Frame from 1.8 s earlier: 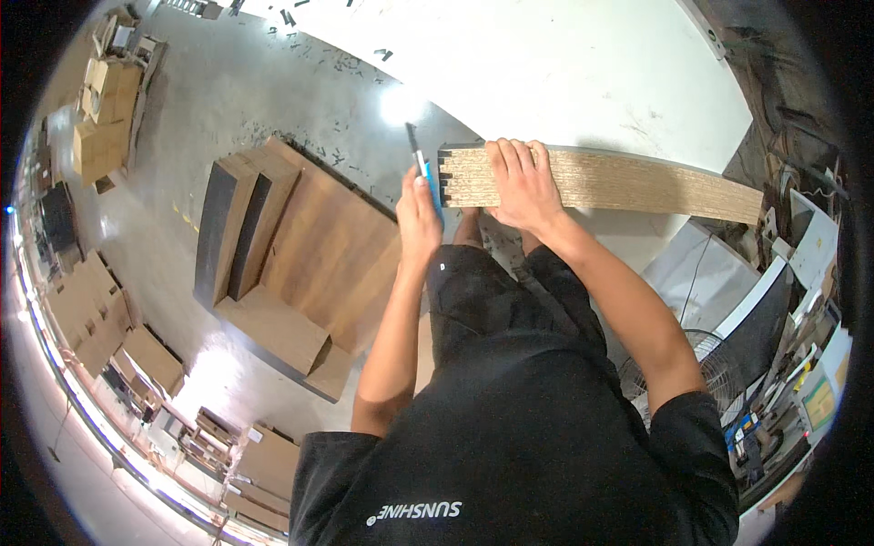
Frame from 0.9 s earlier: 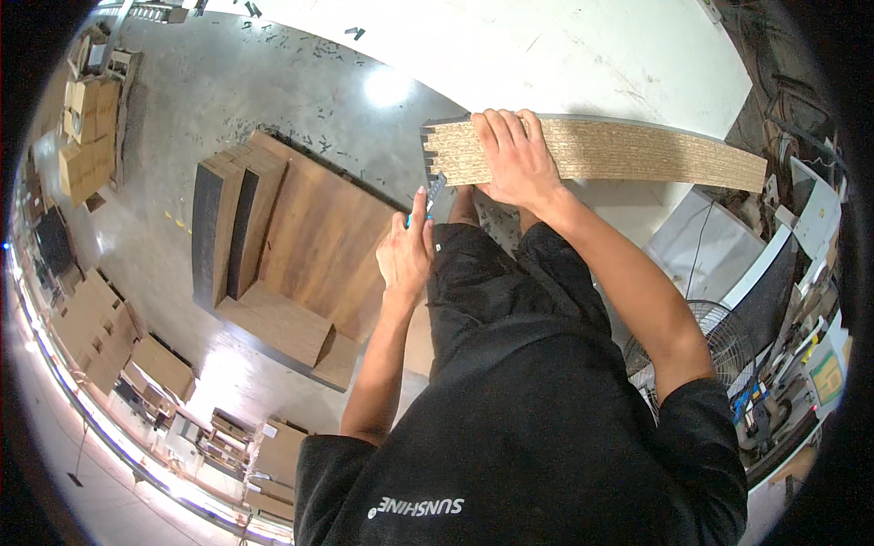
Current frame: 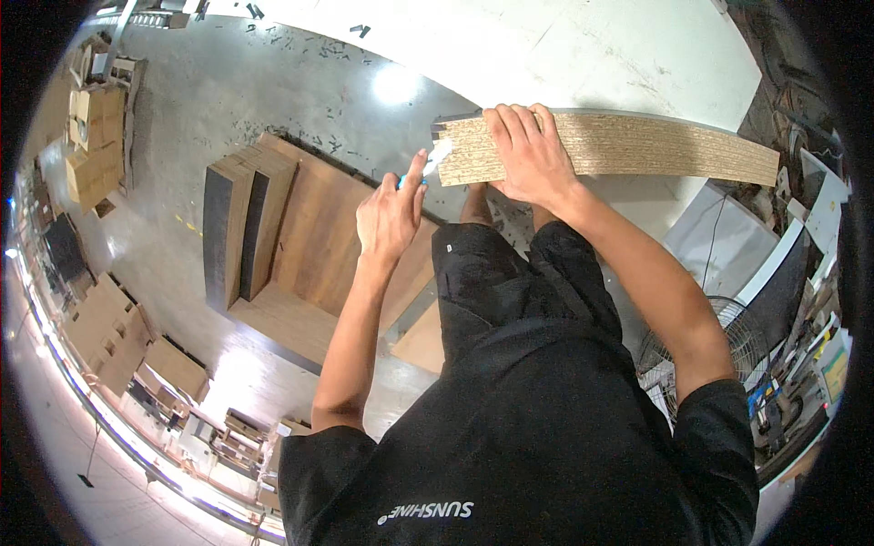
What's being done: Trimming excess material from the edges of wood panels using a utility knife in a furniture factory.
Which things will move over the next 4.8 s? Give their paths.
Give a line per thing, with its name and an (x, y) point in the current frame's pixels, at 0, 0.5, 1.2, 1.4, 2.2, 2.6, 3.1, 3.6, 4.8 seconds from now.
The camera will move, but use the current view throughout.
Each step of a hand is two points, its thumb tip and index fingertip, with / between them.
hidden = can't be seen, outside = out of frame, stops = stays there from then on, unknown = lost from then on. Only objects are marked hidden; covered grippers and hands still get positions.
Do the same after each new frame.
blue utility knife: (423, 169) (385, 92) (377, 187) (370, 173) (341, 111) (457, 1) stops
stack of black-faced chipboard strips: (606, 143) (602, 142) (591, 141) (595, 143) (605, 140) (626, 146) (620, 150) (665, 152) (635, 164)
left hand: (419, 185)/(419, 149) (395, 103)/(386, 74) (414, 190)/(457, 163) (423, 203)/(438, 171) (400, 101)/(433, 67) (431, 172)/(414, 85) (433, 178)/(405, 120) (427, 182)/(390, 123) (472, 130)/(475, 151)
right hand: (494, 173)/(490, 111) (495, 172)/(492, 111) (503, 171)/(495, 109) (506, 172)/(497, 109) (502, 174)/(498, 105) (490, 173)/(478, 120) (713, 192)/(725, 188) (746, 184)/(740, 144) (753, 174)/(741, 186)

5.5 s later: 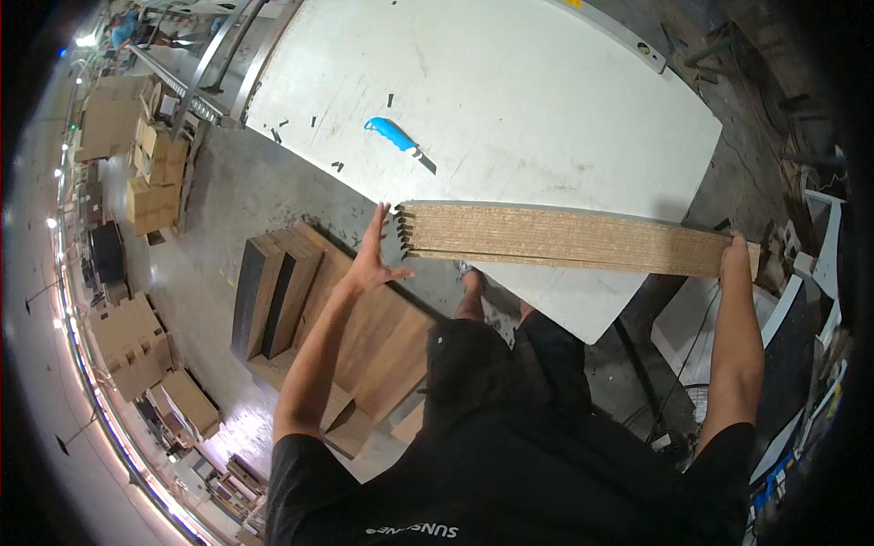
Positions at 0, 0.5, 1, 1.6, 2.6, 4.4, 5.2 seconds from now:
blue utility knife: (399, 141) (399, 141) (399, 141) (399, 141) (399, 141) (408, 209) (420, 270)
stack of black-faced chipboard strips: (574, 238) (570, 237) (573, 238) (557, 237) (551, 235) (573, 238) (568, 236)
left hand: (414, 271)/(384, 202) (427, 258)/(403, 196) unknown
right hand: (730, 222)/(721, 229) (600, 261)/(643, 203) (502, 266)/(508, 202) (499, 261)/(507, 199) (501, 262)/(508, 198) (459, 253)/(462, 202) (460, 252)/(465, 197)

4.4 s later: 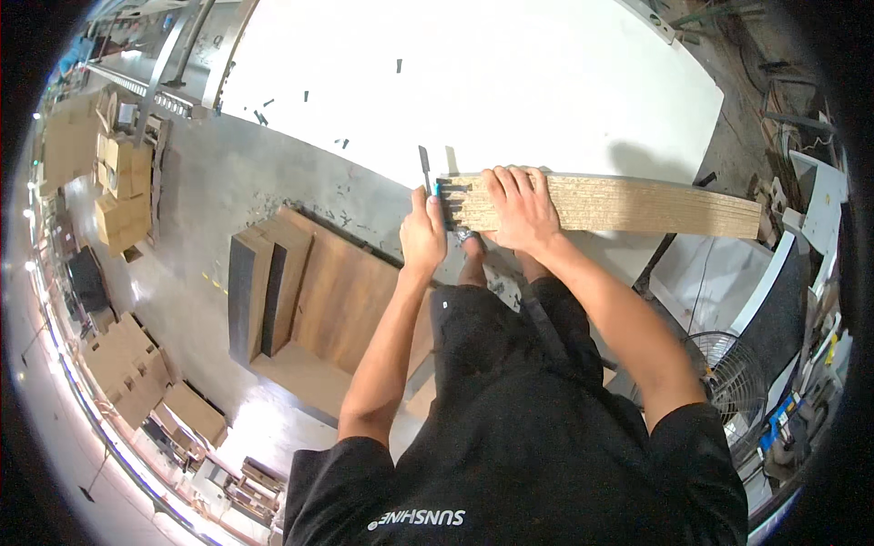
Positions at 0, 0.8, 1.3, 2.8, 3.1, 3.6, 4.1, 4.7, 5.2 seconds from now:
blue utility knife: (430, 186) (448, 249) (429, 243) (282, 129) (421, 76) (288, 125) (398, 55) (347, 75) (438, 104)
stack of black-faced chipboard strips: (604, 203) (600, 202) (598, 202) (595, 200) (599, 202) (605, 201) (606, 202) (619, 204) (628, 198)
left hand: (430, 197)/(426, 190) (445, 268)/(433, 237) (436, 256)/(434, 227) (307, 135)/(291, 128) (416, 94)/(405, 80) (277, 102)/(284, 100) (398, 61)/(387, 53) (356, 81)/(347, 78) (435, 232)/(431, 171)
right hand: (486, 226)/(488, 173) (487, 225)/(492, 167) (487, 227)/(490, 168) (493, 225)/(495, 171) (499, 226)/(497, 170) (492, 230)/(500, 175) (493, 231)/(505, 175) (492, 230)/(499, 176) (470, 217)/(472, 169)

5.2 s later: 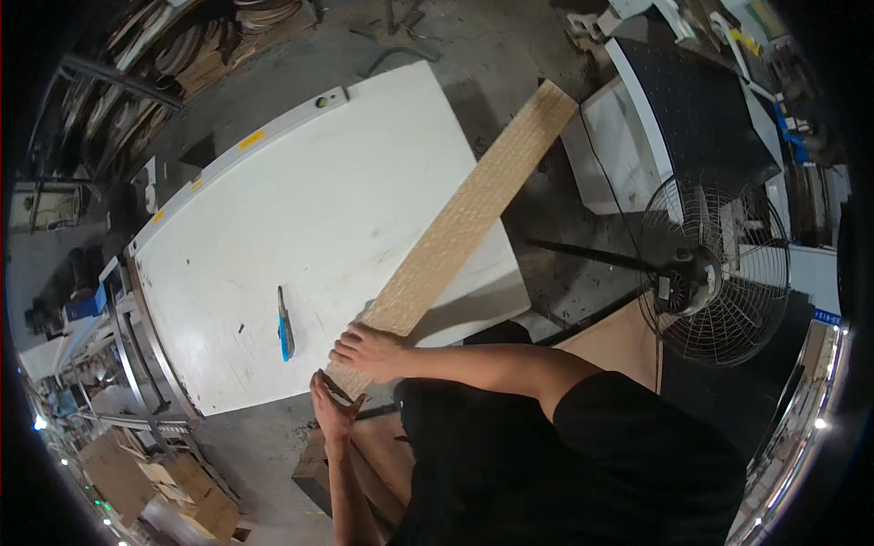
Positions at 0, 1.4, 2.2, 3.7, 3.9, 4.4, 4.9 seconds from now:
stack of black-faced chipboard strips: (455, 232) (450, 310) (408, 506) (361, 483) (359, 481) (362, 457) (364, 475)
left hand: (363, 398)/(321, 372) (401, 443)/(358, 420) outside (387, 522)/(388, 518) (385, 518)/(392, 518) (366, 500)/(367, 493) (366, 496)/(370, 488)
right hand: (370, 372)/(337, 350) (554, 122)/(536, 125) (307, 414)/(302, 403) (305, 423)/(312, 417) (305, 424)/(311, 419) (303, 405)/(315, 382) (307, 398)/(314, 389)

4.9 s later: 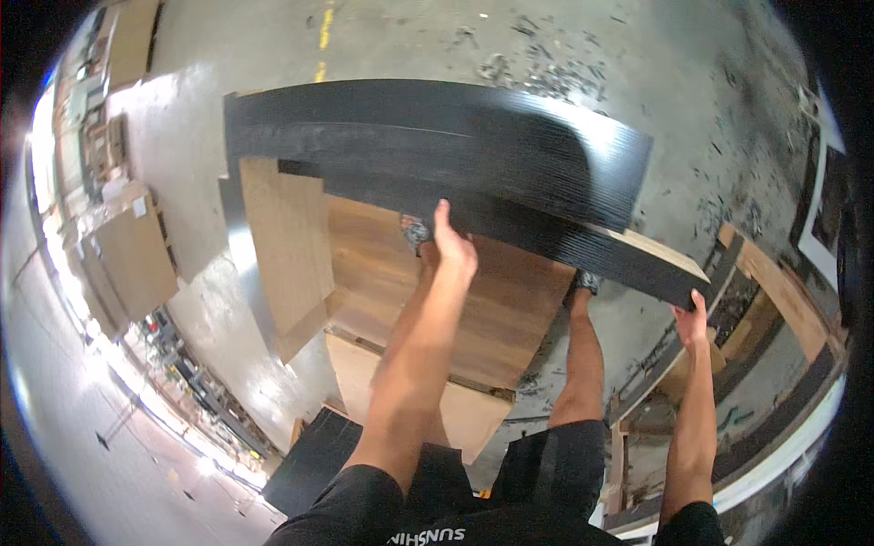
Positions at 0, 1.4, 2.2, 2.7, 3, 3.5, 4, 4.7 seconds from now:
stack of black-faced chipboard strips: (498, 218) (420, 195) (461, 200) (428, 193) stops
left hand: (445, 200)/(451, 195) (336, 170)/(356, 168) (370, 185)/(398, 177) (473, 236)/(468, 233) (499, 310)/(482, 285) (422, 400)/(401, 369) (469, 415)/(454, 393) (523, 432)/(519, 422)
right hand: (697, 293)/(687, 286) (612, 245)/(610, 240) (587, 236)/(591, 233) (589, 313)/(608, 287) (578, 363)/(578, 347) (659, 377)/(680, 337) (701, 391)/(716, 368) (679, 465)/(686, 451)

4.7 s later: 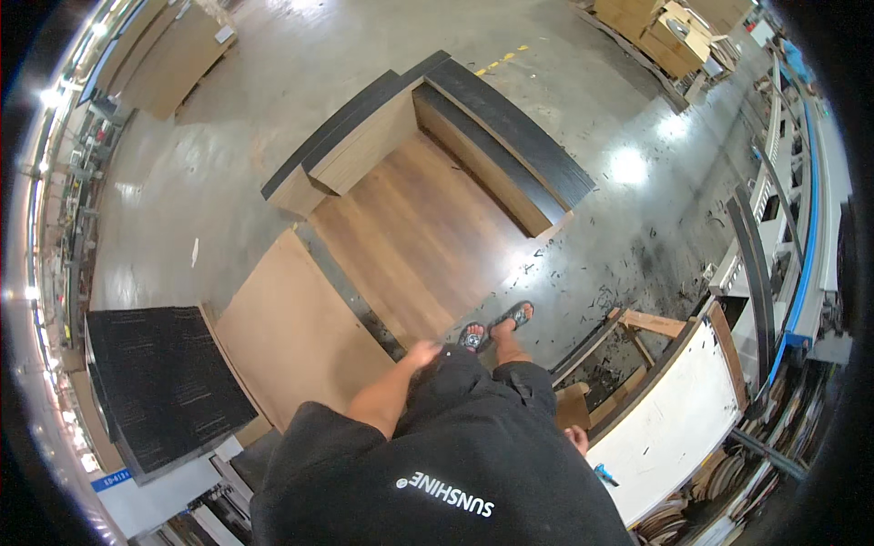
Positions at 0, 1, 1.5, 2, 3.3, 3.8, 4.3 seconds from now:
bunch of long black panels: (754, 266) (754, 266) (754, 266) (754, 266) (740, 289) (730, 297) (723, 309)
left hand: (441, 348)/(435, 345) (584, 320)/(584, 309) (651, 349)/(653, 341) (688, 324)/(690, 326) (744, 243)/(749, 221) (746, 256)/(742, 240) (749, 264)/(738, 251)
right hand: (566, 430)/(570, 425) outside unknown

